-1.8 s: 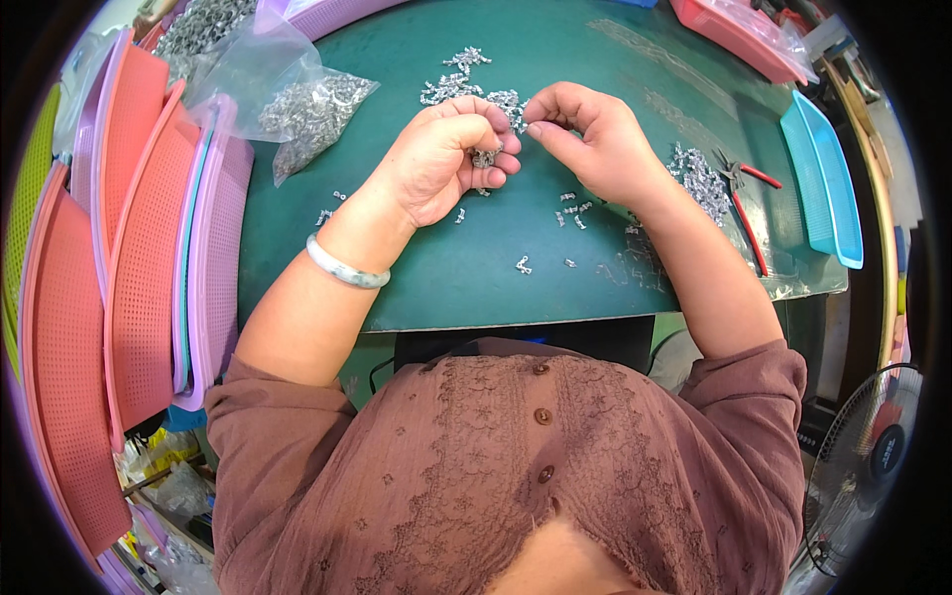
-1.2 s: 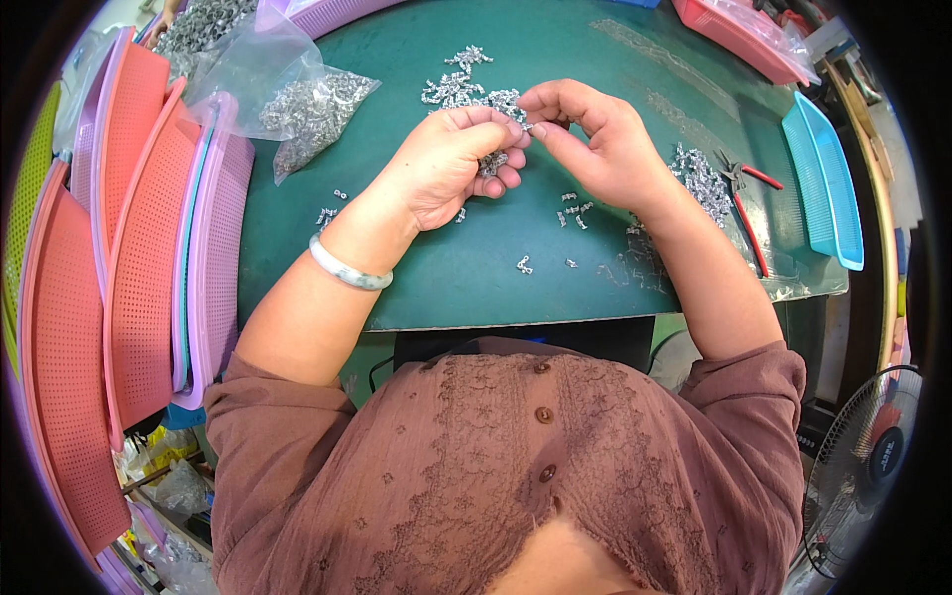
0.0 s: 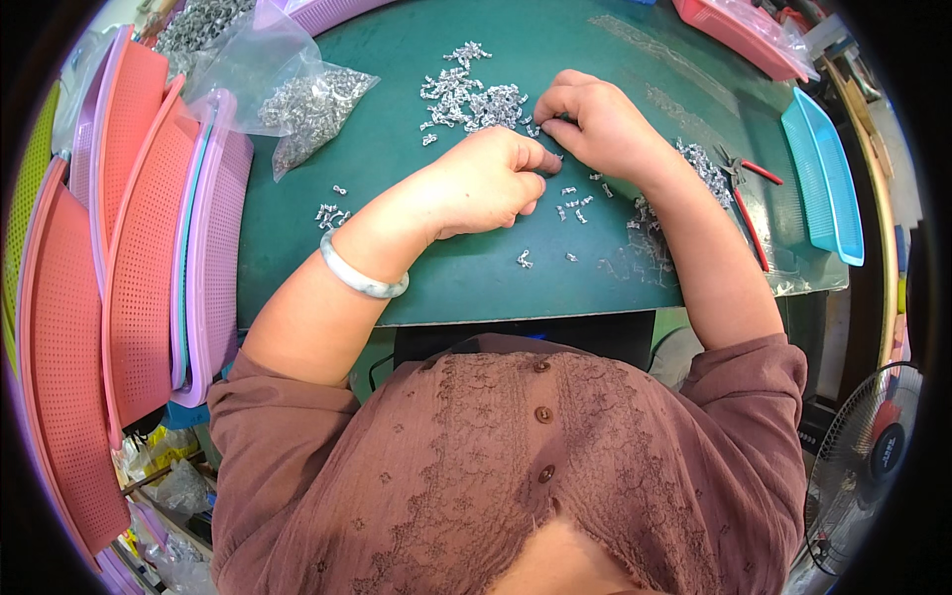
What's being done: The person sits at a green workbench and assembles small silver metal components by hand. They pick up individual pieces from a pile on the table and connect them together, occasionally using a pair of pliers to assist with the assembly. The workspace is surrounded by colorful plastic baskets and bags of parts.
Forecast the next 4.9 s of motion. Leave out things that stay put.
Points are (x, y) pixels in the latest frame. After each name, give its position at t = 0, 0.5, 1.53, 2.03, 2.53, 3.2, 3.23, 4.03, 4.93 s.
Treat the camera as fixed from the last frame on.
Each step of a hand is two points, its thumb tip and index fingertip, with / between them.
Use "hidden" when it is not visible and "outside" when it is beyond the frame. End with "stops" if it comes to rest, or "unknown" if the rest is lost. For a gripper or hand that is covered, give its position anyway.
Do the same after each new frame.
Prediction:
small silver metal clasp: hidden hidden (510, 143) (521, 132) (517, 123) (525, 125) (525, 125) hidden hidden
left hand: (539, 187)/(557, 172) (516, 158)/(526, 155) (497, 104)/(499, 113) (514, 131)/(512, 139) (515, 122)/(516, 132) (514, 119)/(522, 132) (514, 120)/(521, 132) (492, 101)/(508, 112) (514, 125)/(513, 127)
right hand: (555, 124)/(545, 116) (550, 130)/(545, 121) (528, 140)/(517, 134) (536, 132)/(532, 127) (539, 116)/(533, 117) (539, 123)/(533, 116) (539, 124)/(533, 116) (543, 131)/(544, 125) (552, 131)/(534, 119)

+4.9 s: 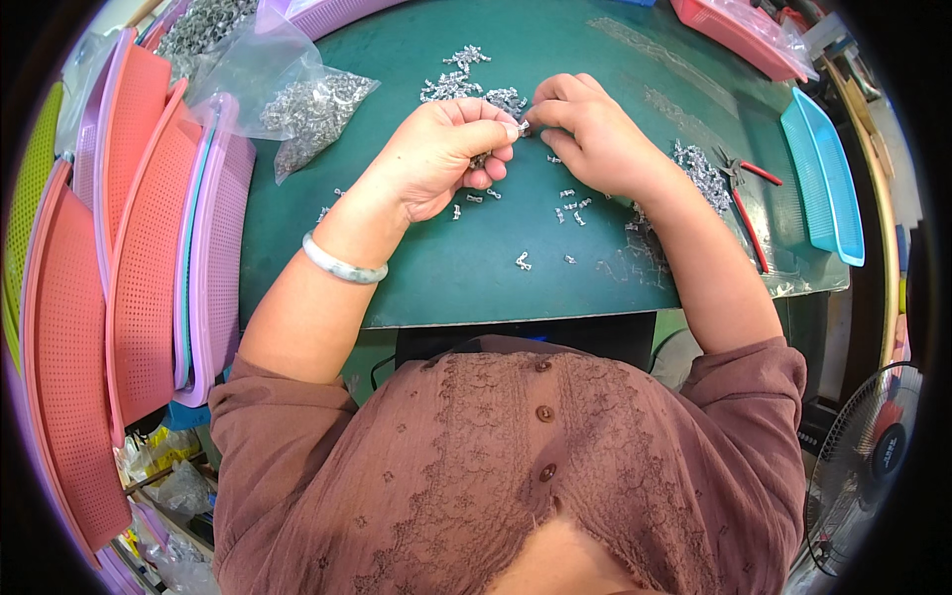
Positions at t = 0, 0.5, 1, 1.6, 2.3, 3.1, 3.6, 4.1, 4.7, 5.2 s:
bunch of small silver metal parts: (479, 159) (474, 139) (467, 147) (467, 148) (471, 151) (485, 166) stops
small silver metal clasp: hidden hidden (516, 142) (525, 138) (538, 143) (522, 130) stops
left hand: (512, 129)/(512, 131) (481, 113)/(499, 108) (496, 111)/(504, 117) (497, 112)/(505, 120) (500, 117)/(505, 125) (514, 135)/(524, 142) (513, 132)/(524, 139) (513, 127)/(524, 142) (516, 126)/(524, 139) (514, 127)/(520, 131)
right hand: (551, 133)/(533, 122) (537, 137)/(538, 131) (529, 142)/(533, 135) (535, 138)/(538, 135) (552, 141)/(547, 133) (541, 132)/(546, 123) (544, 129)/(548, 122) unknown

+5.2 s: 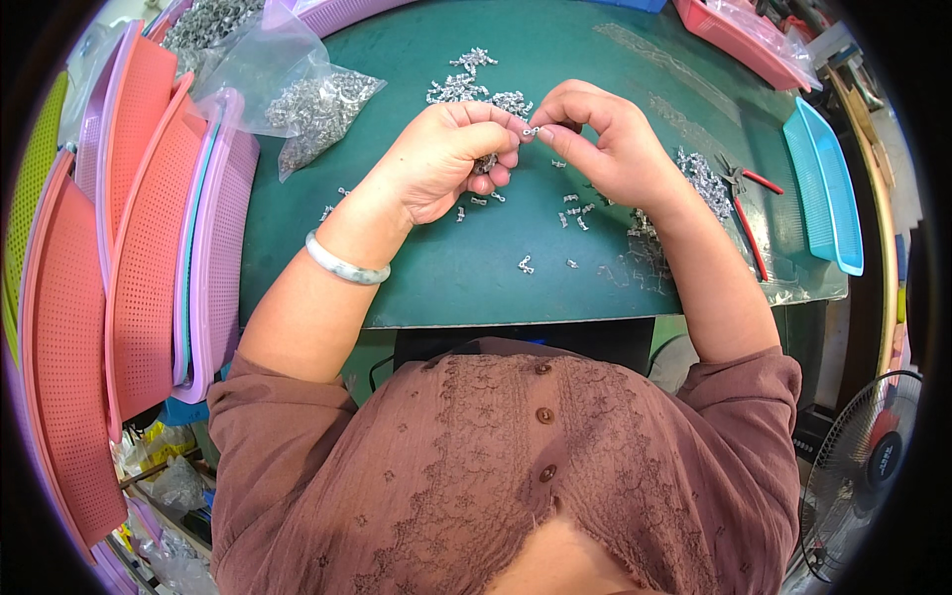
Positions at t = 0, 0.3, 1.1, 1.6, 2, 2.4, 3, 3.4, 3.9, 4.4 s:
bunch of small silver metal parts: (485, 164) (475, 147) (475, 144) (486, 166) (486, 165) (485, 163) (473, 149) (485, 167) (486, 165) (479, 144)
small silver metal clasp: hidden hidden (537, 148) (527, 134) (530, 132) (529, 131) hidden hidden hidden hidden
left hand: (520, 130)/(525, 135) (502, 116)/(509, 119) (501, 109)/(504, 117) (520, 130)/(527, 145) (521, 134)/(524, 137) (521, 135)/(524, 131) (498, 114)/(510, 124) (518, 131)/(525, 142) (519, 138)/(518, 137) (494, 118)/(509, 115)
right hand: (547, 133)/(542, 125) (545, 131)/(534, 120) (548, 151)/(549, 146) (545, 136)/(539, 126) (545, 136)/(535, 113) (549, 133)/(534, 111) (538, 148)/(540, 141) (546, 136)/(548, 126) (558, 136)/(535, 127) (543, 143)/(538, 136)

